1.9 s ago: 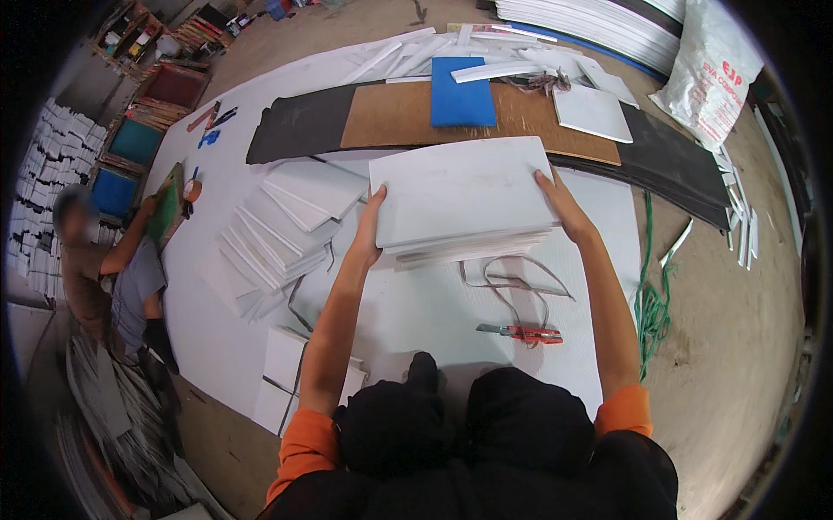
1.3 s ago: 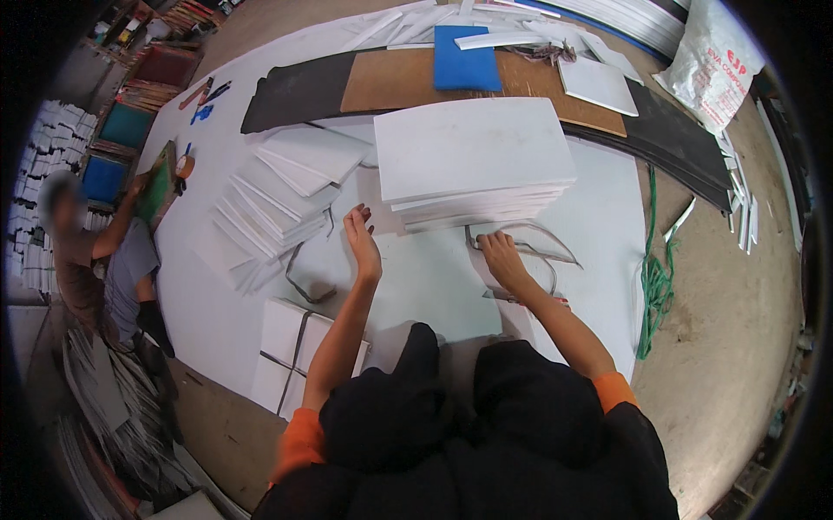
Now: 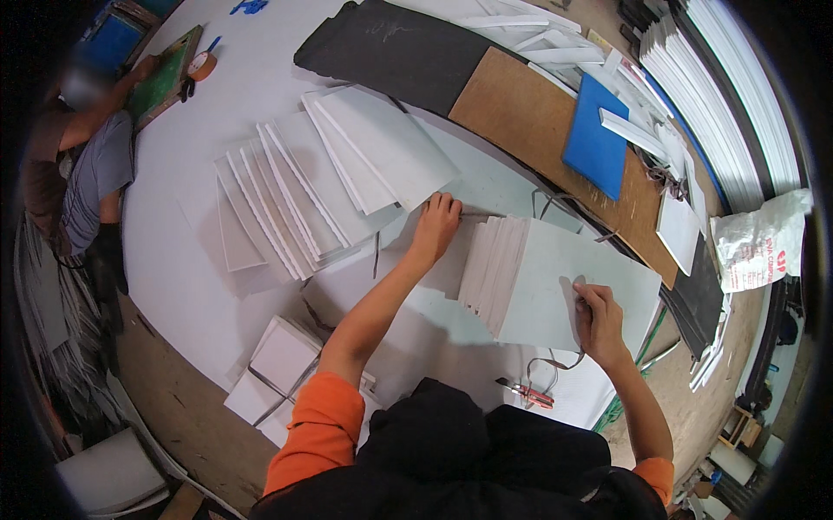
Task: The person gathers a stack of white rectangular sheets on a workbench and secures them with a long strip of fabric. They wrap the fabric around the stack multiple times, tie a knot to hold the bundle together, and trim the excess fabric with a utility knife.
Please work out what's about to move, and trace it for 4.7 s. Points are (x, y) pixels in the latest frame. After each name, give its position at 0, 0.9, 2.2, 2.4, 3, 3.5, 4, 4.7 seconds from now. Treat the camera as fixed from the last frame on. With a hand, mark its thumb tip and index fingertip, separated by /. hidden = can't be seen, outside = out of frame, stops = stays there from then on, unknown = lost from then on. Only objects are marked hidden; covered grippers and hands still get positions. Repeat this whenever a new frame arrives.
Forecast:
stack of white sheets: (553, 281) (580, 309) stops
long brown fabric strip: (501, 218) (604, 305) (576, 292) (576, 297) (580, 288) (581, 293) (586, 286) (579, 289)
left hand: (454, 220)/(457, 207) (684, 218)/(690, 201) (597, 283)/(584, 278) (589, 276)/(581, 272) (589, 285)/(593, 273) (609, 293)/(598, 284) (604, 272)/(598, 261) (528, 225)/(509, 242)
right hand: (580, 308)/(577, 285) (613, 294)/(623, 260) (618, 283)/(628, 256) (619, 294)/(631, 281) (594, 288)/(619, 276) (614, 314)/(627, 288) (612, 297)/(632, 283) (634, 291)/(632, 290)

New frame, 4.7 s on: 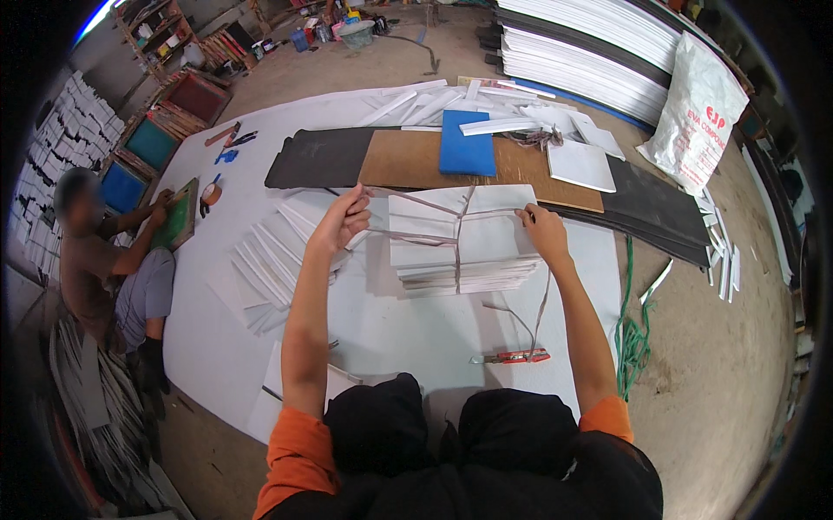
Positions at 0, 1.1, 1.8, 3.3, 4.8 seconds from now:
long brown fabric strip: (459, 229) (468, 231) (466, 225) (466, 236) (481, 232)
left hand: (364, 190)/(370, 208) (446, 248)/(440, 240) (411, 247)/(404, 222) (461, 225)/(458, 219) (473, 256)/(467, 232)
right hand: (519, 212)/(526, 216) (519, 211)/(527, 217) (521, 215)/(530, 213) (471, 246)/(466, 210) (507, 219)/(500, 211)

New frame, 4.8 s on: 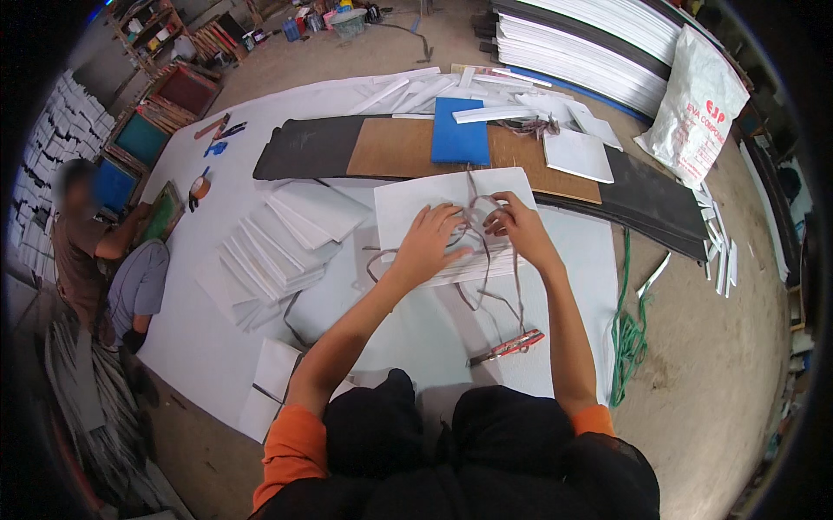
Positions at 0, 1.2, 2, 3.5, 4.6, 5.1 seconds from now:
long brown fabric strip: (474, 224) (476, 203) (472, 199) (452, 200) (458, 199) (472, 211)
left hand: (466, 249)/(459, 223) (419, 198)/(405, 208) (402, 164)/(399, 176) (427, 200)/(398, 174) (392, 167)/(393, 183) (384, 204)/(384, 207)
right hand: (501, 210)/(494, 202) (545, 199)/(536, 200) (560, 194)/(548, 201) (526, 204)/(533, 201) (521, 186)/(521, 205) (541, 206)/(543, 217)

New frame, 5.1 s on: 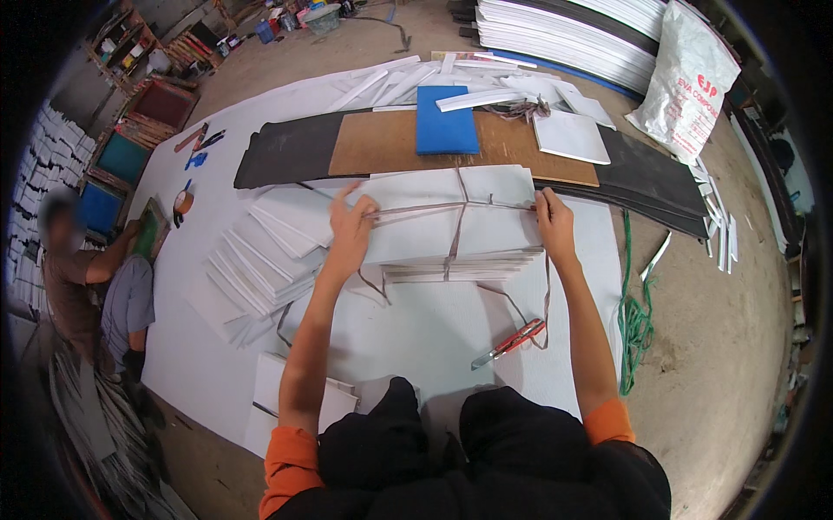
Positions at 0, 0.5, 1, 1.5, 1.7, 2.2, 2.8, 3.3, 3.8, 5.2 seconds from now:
long brown fabric strip: (463, 205) (466, 203) (456, 198) (458, 212) (458, 210) (456, 210) (457, 206) (464, 207) (462, 204) (462, 233)
left hand: (368, 206)/(368, 209) (368, 201)/(377, 208) (360, 166)/(365, 181) (372, 173)/(376, 192) (383, 189)/(384, 196) (390, 228)/(390, 213) (378, 212)/(372, 212) (380, 206)/(372, 211) (386, 195)/(367, 209) (366, 270)/(367, 262)
right hand: (538, 195)/(541, 206) (544, 214)/(544, 216) (559, 168)/(558, 190) (550, 185)/(541, 192) (544, 188)/(542, 198) (532, 203)/(539, 184) (548, 201)/(544, 199) (555, 197)/(546, 196) (512, 216)/(518, 214) (542, 256)/(532, 258)

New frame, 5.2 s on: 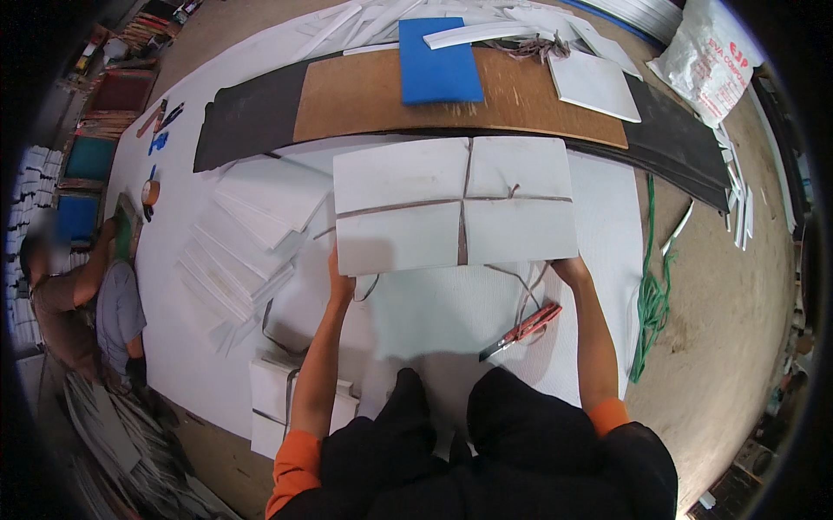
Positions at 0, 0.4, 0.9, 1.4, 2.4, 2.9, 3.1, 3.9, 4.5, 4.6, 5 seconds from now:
stack of white sheets: (454, 205) (447, 207) (451, 190) (452, 209) (447, 208) (456, 210) (461, 216) stops
long brown fabric strip: (463, 200) (454, 202) (458, 180) (454, 210) (444, 218) (456, 217) stops
left hand: (350, 251)/(351, 240) (355, 251)/(358, 242) (365, 248)/(368, 245) (349, 248)/(348, 242) (362, 253)/(352, 268) (356, 182)/(341, 189) (352, 181)/(341, 188) (444, 200)/(427, 197) (459, 221)/(438, 215) (458, 220)/(437, 217) (454, 216)/(435, 211)
right hand: (558, 227)/(545, 227) (548, 214)/(540, 209) (528, 232)/(527, 224) (555, 237)/(543, 239) (537, 247)/(551, 255) (551, 165)/(564, 172) (581, 187)/(599, 188) (484, 198)/(480, 199) (464, 198)/(464, 189) (465, 197)/(467, 189) (456, 191)/(468, 185)

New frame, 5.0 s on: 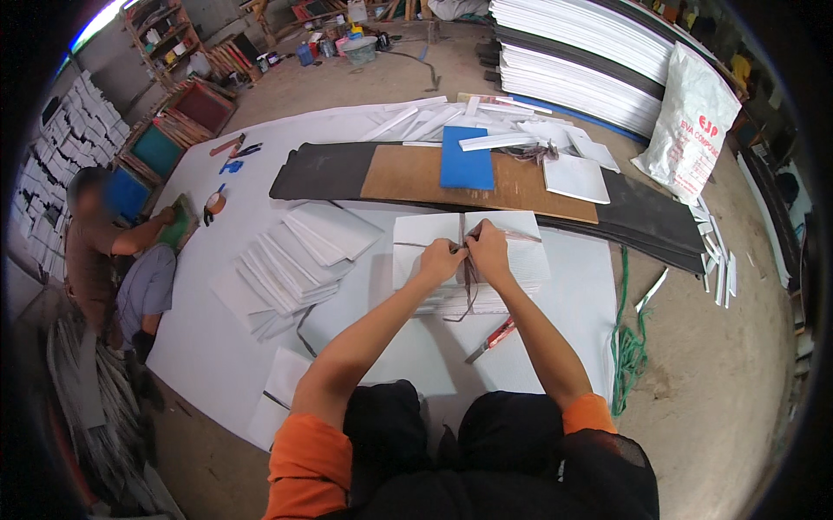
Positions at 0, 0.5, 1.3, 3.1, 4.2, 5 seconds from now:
long brown fabric strip: (467, 253) (468, 253) (469, 240) (477, 241) (479, 242) (483, 235)
left hand: (466, 253)/(454, 253) (468, 252)/(456, 250) (449, 225)/(449, 231) (472, 233)/(462, 235) (475, 231)/(438, 223) (486, 240)/(452, 223)
right hand: (469, 237)/(477, 235) (470, 240)/(477, 236) (478, 244)/(484, 238) (507, 227)/(504, 233) (513, 254)/(510, 262) (487, 234)/(497, 224)

